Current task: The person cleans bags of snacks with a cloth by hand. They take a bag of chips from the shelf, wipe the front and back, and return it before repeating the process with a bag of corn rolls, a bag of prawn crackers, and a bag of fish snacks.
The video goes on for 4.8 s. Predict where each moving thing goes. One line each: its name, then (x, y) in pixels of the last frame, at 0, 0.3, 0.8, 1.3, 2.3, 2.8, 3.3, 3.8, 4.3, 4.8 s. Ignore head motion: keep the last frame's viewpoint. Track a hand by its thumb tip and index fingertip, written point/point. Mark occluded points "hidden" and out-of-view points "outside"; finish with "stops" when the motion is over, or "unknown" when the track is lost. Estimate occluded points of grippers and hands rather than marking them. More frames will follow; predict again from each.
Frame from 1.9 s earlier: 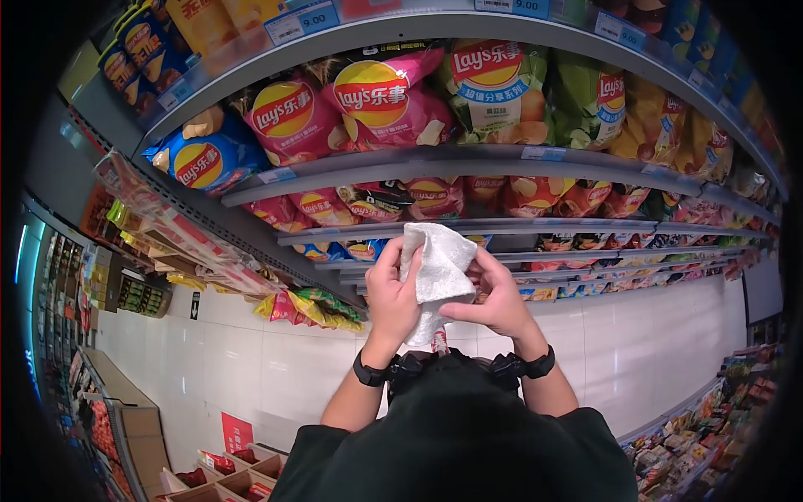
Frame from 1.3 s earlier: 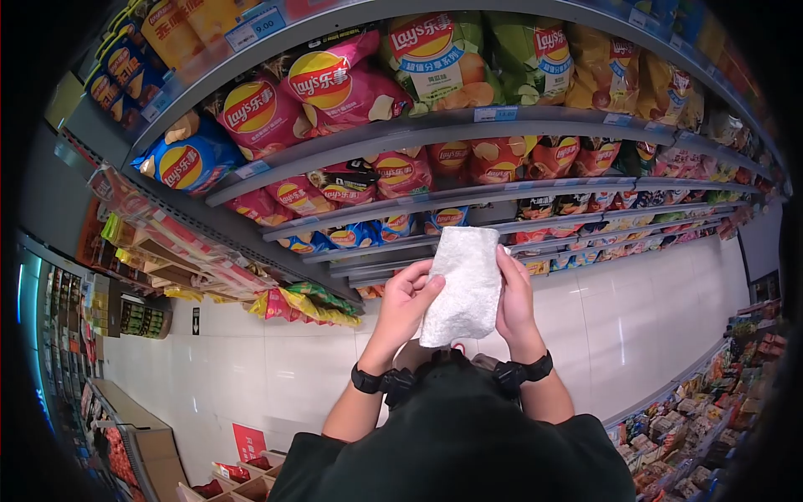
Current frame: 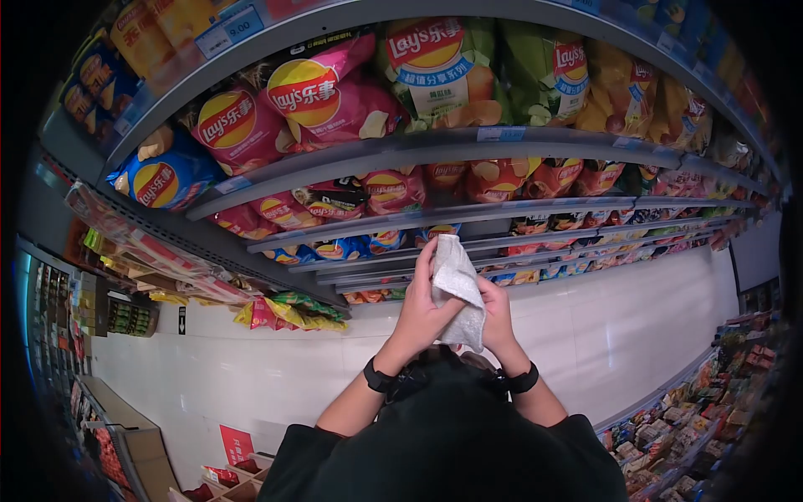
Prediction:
white cloth: (457, 289) (464, 277) (484, 239) (503, 231) (518, 194) (482, 221) (491, 220) (485, 221) (507, 118) (453, 60)
left hand: (467, 295)/(440, 243) (466, 279)/(448, 235) (463, 251)/(473, 225) (488, 241)/(500, 223) (493, 205)/(484, 193) (458, 185)/(454, 173) (481, 219)/(491, 211) (469, 213)/(469, 193) (434, 125)/(405, 86) (366, 62)/(350, 33)
right hand: (459, 291)/(452, 279) (479, 270)/(468, 270) (492, 240)/(489, 241) (504, 227)/(509, 219) (499, 220)/(501, 207) (500, 223)/(492, 211) (505, 209)/(504, 192) (497, 221)/(496, 201) (528, 100)/(521, 72) (464, 32)/(460, 29)

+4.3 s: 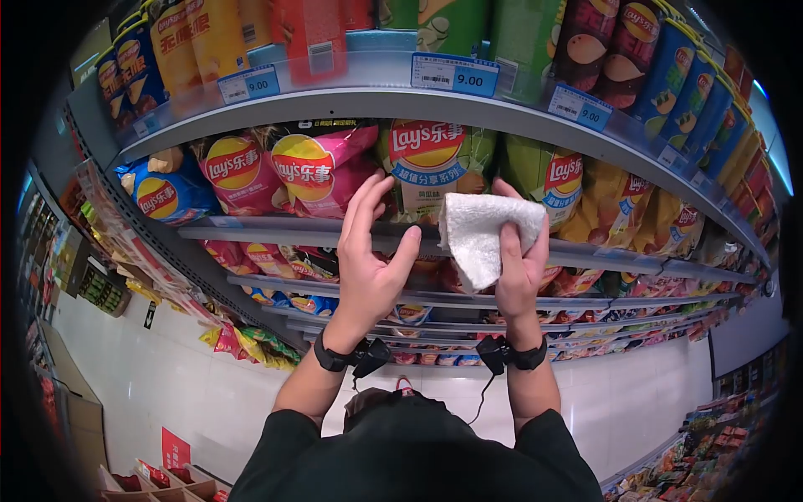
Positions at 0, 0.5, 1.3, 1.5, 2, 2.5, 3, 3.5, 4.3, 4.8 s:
white cloth: (483, 235) (449, 162) (485, 203) (485, 225) (468, 285) (451, 335) (502, 379) (452, 311) (462, 305) (500, 299)
green Lay's chip bag: (433, 167) (433, 167) (446, 169) (449, 175) (440, 203) (424, 252) (432, 298) (393, 344) (377, 353) (393, 281)
left hand: (413, 230)/(394, 187) (359, 164)/(355, 122) (389, 145)/(365, 103) (397, 158)/(379, 124) (408, 242)/(391, 177) (415, 292)/(388, 218) (363, 299)/(381, 258) (377, 336)/(374, 297) (355, 335)/(360, 306) (390, 378)/(390, 340)
right hand: (507, 221)/(509, 188) (465, 137)/(464, 130) (497, 187)/(495, 179) (497, 207)/(498, 195) (479, 266)/(489, 241) (471, 314)/(473, 296) (482, 363)/(518, 346) (451, 337)/(450, 303) (463, 321)/(443, 301) (457, 328)/(476, 291)

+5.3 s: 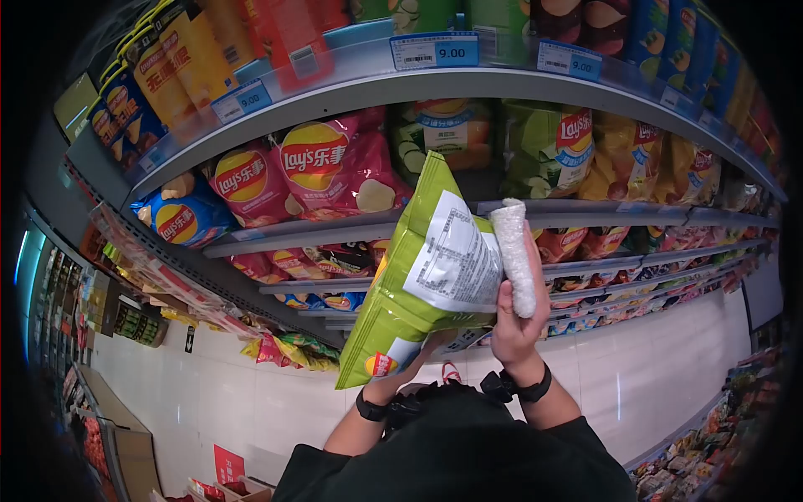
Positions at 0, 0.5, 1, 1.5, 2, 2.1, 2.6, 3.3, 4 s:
white cloth: (516, 257) (481, 251) (469, 270) (483, 268) (408, 333) (420, 315) (471, 295) (533, 268) (533, 285)
green Lay's chip bag: (427, 274) (404, 314) (400, 319) (361, 293) (298, 263) (289, 271) (386, 327) (453, 249) (444, 213)
left hand: (438, 339)/(433, 315) (401, 342)/(396, 313) (354, 337)/(351, 289) (360, 336)/(352, 316) (311, 334)/(309, 292) (310, 337)/(303, 295) (358, 315)/(355, 278) (393, 338)/(375, 259) (415, 307)/(399, 261)
right hand: (498, 282)/(521, 234) (474, 285)/(470, 231) (463, 307)/(460, 247) (474, 296)/(490, 248) (427, 345)/(406, 347) (434, 335)/(419, 331) (441, 316)/(423, 306) (510, 286)/(509, 262) (477, 296)/(546, 257)

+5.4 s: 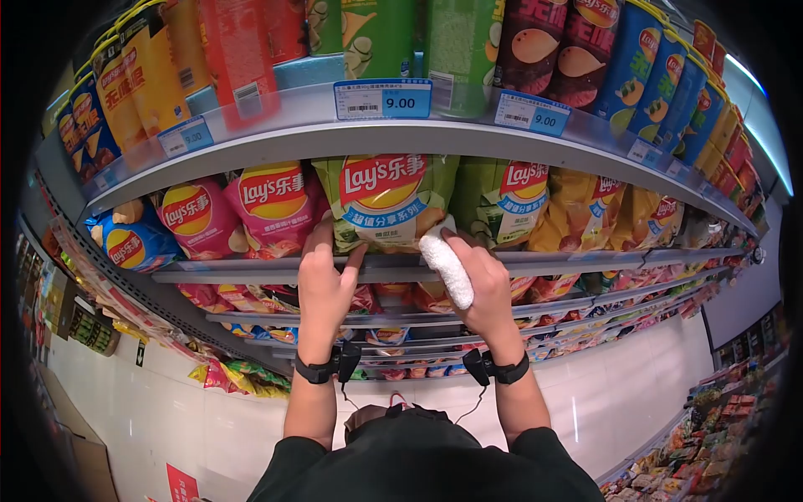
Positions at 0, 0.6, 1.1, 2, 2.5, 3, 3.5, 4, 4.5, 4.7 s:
white cloth: (447, 265) (543, 260) (565, 246) (587, 215) (596, 204) (601, 234) (628, 315) (627, 333) (582, 337) (550, 326)
green Lay's chip bag: (502, 201) (502, 201) (510, 201) (507, 213) (499, 221) (494, 234) (516, 274) (521, 287) (530, 276) (514, 267)
left hand: (357, 248)/(336, 224) (480, 279)/(471, 233) (533, 188)/(511, 157) (510, 161)/(492, 141) (488, 236)/(486, 229) (534, 284)/(462, 200) (522, 299)/(516, 279) (533, 306)/(531, 290) (551, 295)/(549, 274) (528, 296)/(517, 269)
right hand: (444, 273)/(447, 234) (522, 257)/(541, 235) (554, 243)/(573, 221) (576, 221)/(588, 201) (585, 201)/(588, 180) (592, 240)/(587, 210) (611, 312)/(593, 265) (605, 338)/(605, 285) (564, 345)/(571, 300) (532, 332)/(535, 301)

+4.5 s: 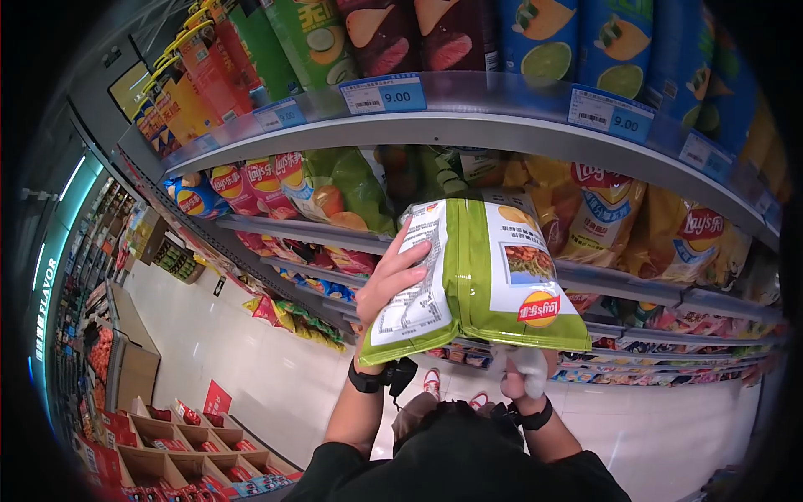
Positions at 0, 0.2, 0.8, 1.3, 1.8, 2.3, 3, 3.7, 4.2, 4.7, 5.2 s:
white cloth: (523, 366) (489, 338) (359, 256) (394, 298) (434, 343) (342, 422) (337, 417) (331, 411) (319, 429) (350, 415) (404, 414)
green Lay's chip bag: (474, 274) (462, 262) (460, 273) (346, 358) (380, 361) (306, 371) (319, 405) (339, 401) (339, 377) (361, 392) (316, 366)
left hand: (438, 295)/(424, 269) (414, 288)/(399, 256) (389, 303)/(385, 257) (299, 374)/(285, 349) (344, 341)/(341, 329) (277, 369)/(288, 347) (280, 388)/(277, 364) (329, 424)/(333, 393) (323, 404)/(328, 375) (349, 412)/(353, 378) (289, 384)/(315, 366)
right hand: (495, 366)/(526, 318) (467, 336)/(475, 304) (398, 295)/(392, 271) (432, 339)/(433, 309) (425, 360)/(417, 329) (344, 437)/(322, 418) (353, 408)/(335, 400) (320, 413)/(330, 379) (325, 441)/(305, 421) (350, 425)/(341, 402) (410, 417)/(401, 392)

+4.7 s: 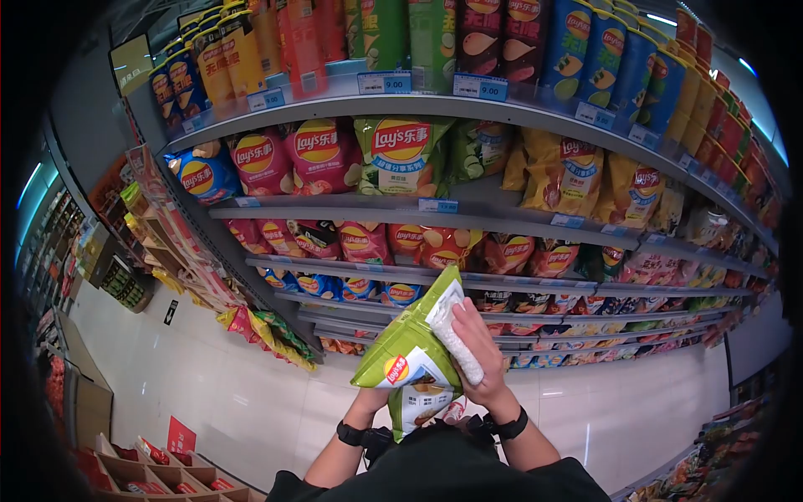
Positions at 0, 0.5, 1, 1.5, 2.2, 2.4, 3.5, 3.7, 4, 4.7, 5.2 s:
white cloth: (454, 336) (457, 365) (521, 335) (504, 347) (506, 341) (504, 343) (494, 354) (489, 354) (519, 341) (554, 284) (556, 192)
green Lay's chip bag: (414, 351) (373, 327) (463, 379) (423, 341) (455, 343) (494, 341) (436, 330) (424, 319) (455, 332) (492, 243) (496, 169)
left hand: (405, 375)/(398, 343) (344, 352)/(365, 331) (446, 399)/(452, 356) (399, 372)/(403, 358) (435, 357)/(435, 341) (449, 361)/(439, 333) (419, 351)/(404, 329) (408, 343)/(393, 322) (433, 355)/(418, 325) (469, 245)/(463, 225) (470, 146)/(462, 141)
right hand: (449, 354)/(449, 320) (463, 367)/(452, 343) (515, 345)/(505, 327) (497, 355)/(491, 336) (496, 348)/(496, 327) (489, 382)/(483, 360) (481, 355)/(480, 337) (481, 362)/(483, 341) (507, 346)/(517, 326) (541, 281)/(545, 267) (529, 206)/(545, 173)

